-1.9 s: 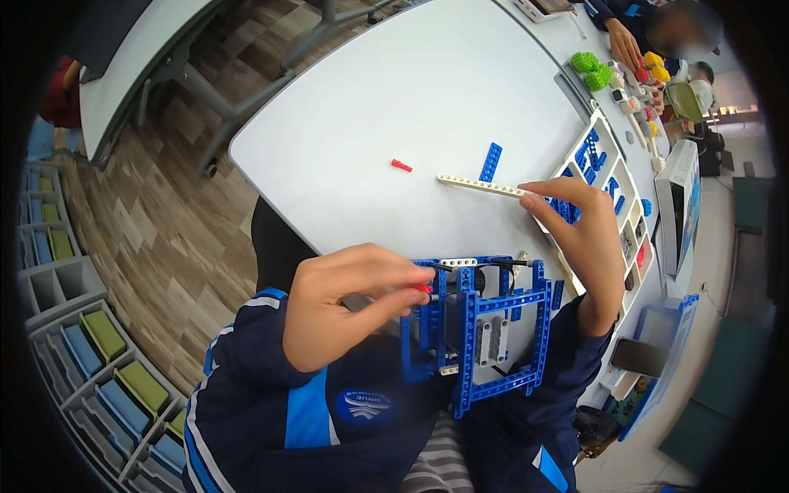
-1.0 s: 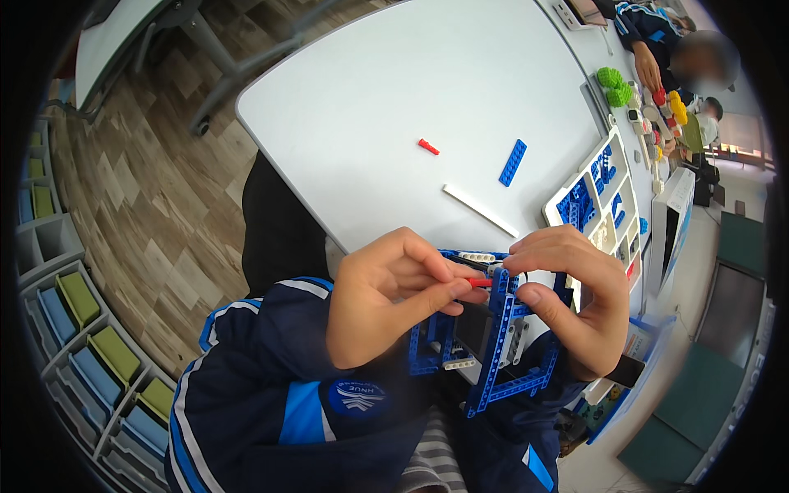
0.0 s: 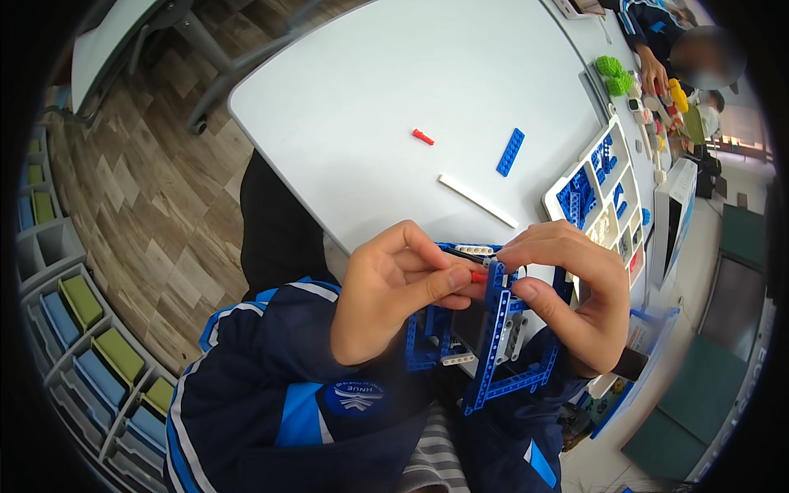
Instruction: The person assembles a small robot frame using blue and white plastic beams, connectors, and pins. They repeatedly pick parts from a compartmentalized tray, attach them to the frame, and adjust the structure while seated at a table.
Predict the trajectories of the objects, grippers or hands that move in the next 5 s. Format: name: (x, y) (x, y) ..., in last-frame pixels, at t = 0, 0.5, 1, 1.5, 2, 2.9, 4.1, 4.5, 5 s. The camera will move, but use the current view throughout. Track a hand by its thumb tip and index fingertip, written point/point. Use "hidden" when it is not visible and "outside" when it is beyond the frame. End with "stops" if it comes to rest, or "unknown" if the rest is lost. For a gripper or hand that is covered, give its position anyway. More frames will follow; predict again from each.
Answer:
blue robot frame: (488, 325) (484, 333) (484, 333) (482, 331) (477, 339) (465, 355) (480, 322) stops
red connector pin: (477, 277) (463, 273) (464, 282) (464, 276) (467, 275) hidden (555, 65) (530, 77) (489, 100)
left hand: (462, 268)/(443, 263) (454, 269)/(445, 266) (448, 278)/(437, 275) (449, 272)/(437, 268) (459, 271)/(445, 269) (551, 325)/(540, 332) (485, 68)/(506, 57) (546, 67)/(547, 62) (491, 118)/(495, 112)

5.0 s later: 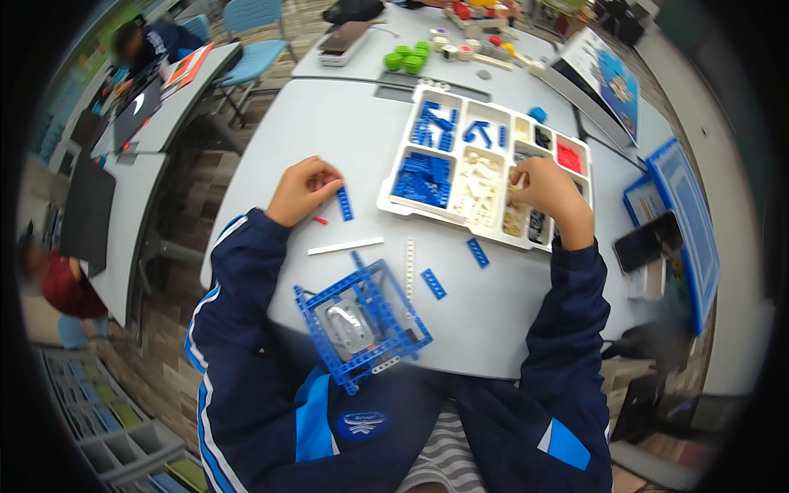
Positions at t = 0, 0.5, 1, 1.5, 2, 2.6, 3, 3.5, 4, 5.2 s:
red connector pin: (320, 181) (337, 180) (333, 176) (331, 177) (326, 179) (324, 179) (319, 183) (319, 219) stops
left hand: (338, 187)/(338, 181) (361, 176)/(357, 174) (360, 172)/(362, 172) (360, 170)/(362, 169) (361, 167)/(363, 166) (362, 164)/(364, 162) (358, 165)/(360, 165) (340, 152)/(341, 151) (207, 260)/(214, 269) outside
right hand: (516, 191)/(520, 184) (524, 179)/(529, 174) (523, 175)/(522, 165) (524, 176)/(527, 165) (529, 170)/(527, 160) (529, 168)/(529, 160) (522, 172)/(525, 164) (521, 164)/(521, 158) (521, 159)/(525, 156) (517, 168)/(517, 153)

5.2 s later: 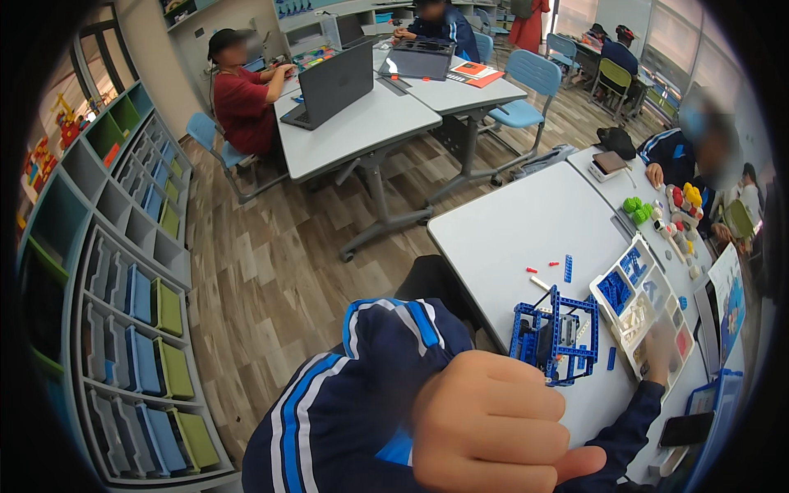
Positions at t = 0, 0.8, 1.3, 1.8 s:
left hand: (601, 441)/(493, 452) (602, 463)/(480, 487) (447, 281)/(426, 289) (493, 378)/(488, 372)

